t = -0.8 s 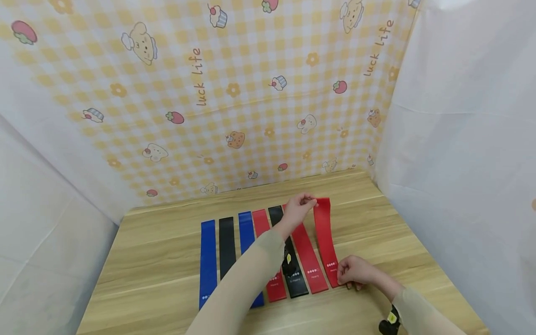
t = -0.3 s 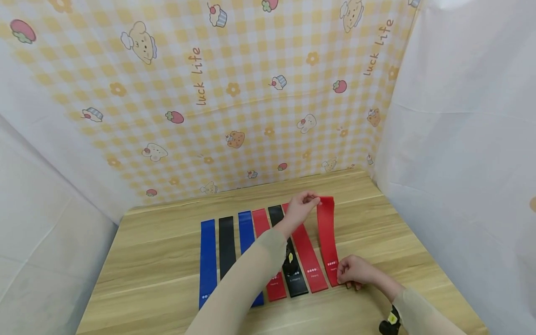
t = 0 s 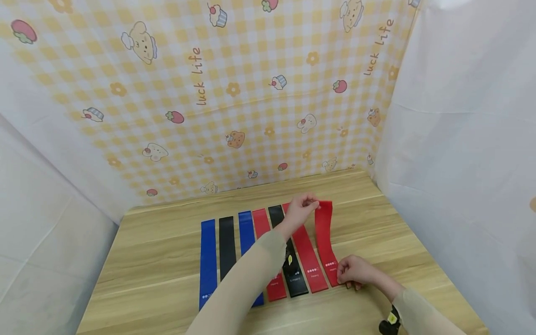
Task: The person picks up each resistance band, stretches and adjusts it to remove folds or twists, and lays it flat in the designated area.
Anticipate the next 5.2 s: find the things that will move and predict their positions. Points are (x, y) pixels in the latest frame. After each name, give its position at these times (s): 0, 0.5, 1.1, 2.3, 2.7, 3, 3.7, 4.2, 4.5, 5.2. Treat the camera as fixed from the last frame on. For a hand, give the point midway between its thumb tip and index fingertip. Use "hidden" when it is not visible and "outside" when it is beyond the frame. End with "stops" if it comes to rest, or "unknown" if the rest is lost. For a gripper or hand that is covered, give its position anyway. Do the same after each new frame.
left hand: (318, 204) (314, 215) (316, 209) (317, 205) (311, 205) (312, 210) (309, 219) (309, 210) stops
right hand: (337, 282) (336, 282) (334, 281) (329, 279) (331, 281) (331, 281) (330, 280) (329, 278) (323, 270) (328, 276)

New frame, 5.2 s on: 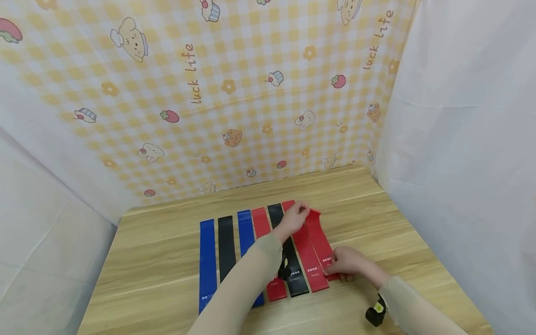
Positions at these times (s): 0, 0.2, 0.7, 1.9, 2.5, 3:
right hand: (328, 276) (331, 282) (334, 281) (338, 285) stops

